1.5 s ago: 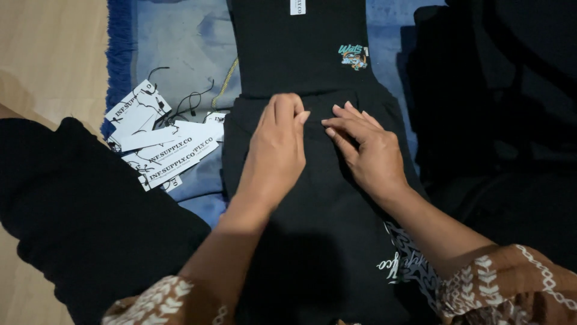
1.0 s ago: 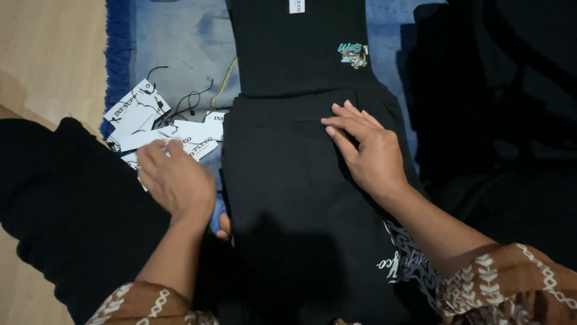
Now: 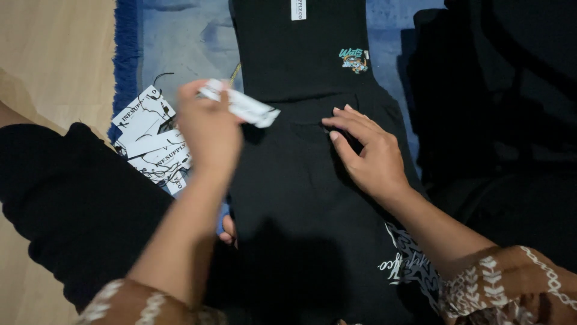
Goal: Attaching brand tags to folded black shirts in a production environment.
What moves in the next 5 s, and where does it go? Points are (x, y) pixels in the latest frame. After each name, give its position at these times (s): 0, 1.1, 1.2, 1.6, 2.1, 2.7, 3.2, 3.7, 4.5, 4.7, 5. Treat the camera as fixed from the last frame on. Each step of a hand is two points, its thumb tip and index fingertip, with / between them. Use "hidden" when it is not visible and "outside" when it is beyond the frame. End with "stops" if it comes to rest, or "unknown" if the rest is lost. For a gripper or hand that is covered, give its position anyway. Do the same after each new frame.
white brand tag with black string: (240, 104) (321, 131) (324, 132) (326, 139) (316, 129) (318, 129) (322, 140) (321, 135) (321, 138) (321, 138) (319, 142)
left hand: (230, 91)/(215, 85) (322, 123)/(320, 124) (322, 125)/(320, 126) (328, 128)/(327, 132) (311, 121)/(311, 127) (328, 129)/(321, 122) (332, 136)/(332, 128) (324, 134)/(325, 127) (334, 135)/(327, 132) (336, 135)/(332, 127) (334, 134)/(334, 128)
right hand: (333, 134)/(325, 120) (358, 115)/(347, 123) (373, 104)/(353, 119) (354, 117)/(350, 127) (346, 119)/(348, 135) (370, 118)/(362, 122) (349, 124)/(347, 128) (371, 115)/(372, 118) (340, 122)/(336, 123) (342, 123)/(339, 129) (345, 124)/(343, 133)

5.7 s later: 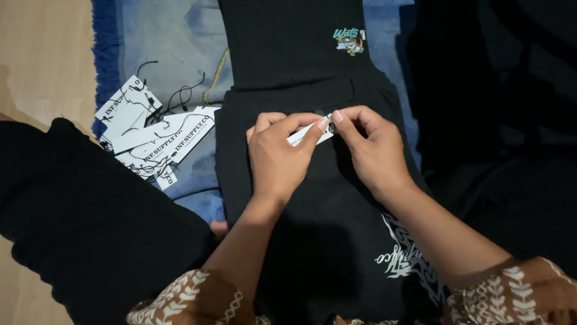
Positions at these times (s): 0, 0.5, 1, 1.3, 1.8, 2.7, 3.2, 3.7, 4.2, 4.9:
white brand tag with black string: (308, 133) (309, 134) (309, 133) (308, 131) (304, 123) (310, 125) (283, 115) (269, 108) (260, 124) (249, 137)
left hand: (324, 125)/(319, 119) (332, 132)/(321, 117) (326, 128)/(320, 121) (317, 123)/(316, 122) (308, 111)/(308, 116) (308, 121)/(309, 119) (282, 108)/(281, 101) (267, 100)/(263, 95) (264, 120)/(264, 85) (324, 115)/(316, 99)
right hand: (336, 116)/(332, 122) (338, 120)/(334, 119) (334, 115)/(331, 114) (318, 132)/(326, 120) (351, 109)/(354, 104) (404, 95)/(400, 94) (408, 99)/(402, 91) (398, 99)/(394, 90) (375, 108)/(375, 104) (369, 111)/(374, 95)

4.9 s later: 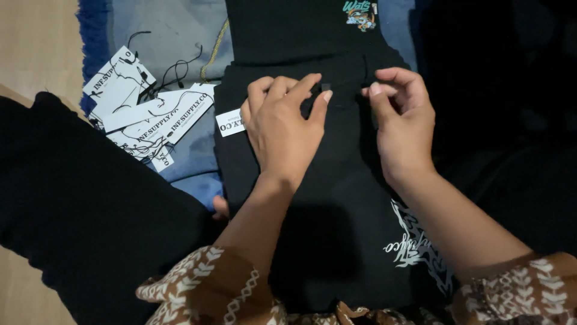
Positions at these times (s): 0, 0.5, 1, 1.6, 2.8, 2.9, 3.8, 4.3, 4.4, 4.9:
white brand tag with black string: (246, 118) (244, 117) (247, 119) (250, 123) (307, 137) (306, 138) (319, 124) stops
left hand: (325, 96)/(317, 79) (317, 87)/(318, 88) (310, 89)/(315, 92) (318, 98)/(317, 97) (304, 92)/(301, 84) (298, 105)/(299, 96) (328, 114)/(313, 91) (331, 112)/(316, 93) (330, 111)/(315, 92) (325, 107)/(316, 76)
right hand: (373, 92)/(379, 75) (334, 108)/(339, 102) (337, 93)/(342, 99) (336, 87)/(342, 95) (362, 92)/(358, 96) (360, 92)/(356, 97) (366, 99)/(357, 86) (363, 105)/(344, 88) (343, 106)/(330, 100) (339, 104)/(334, 83)

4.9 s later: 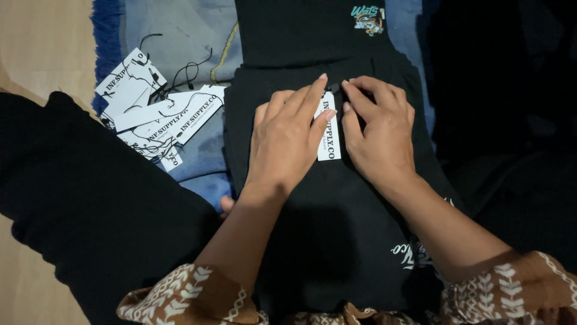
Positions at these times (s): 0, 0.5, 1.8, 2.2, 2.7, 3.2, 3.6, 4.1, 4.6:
left hand: (332, 112)/(323, 80) (323, 110)/(318, 77) (325, 109)/(334, 86) (328, 104)/(330, 91) stops
right hand: (346, 108)/(342, 87) (347, 94)/(347, 91) (356, 71)/(361, 81) (357, 105)/(349, 96) (347, 130)/(342, 117) (342, 128)/(354, 125) (339, 147)/(360, 125) (343, 148)/(355, 129) (350, 140)/(347, 123)

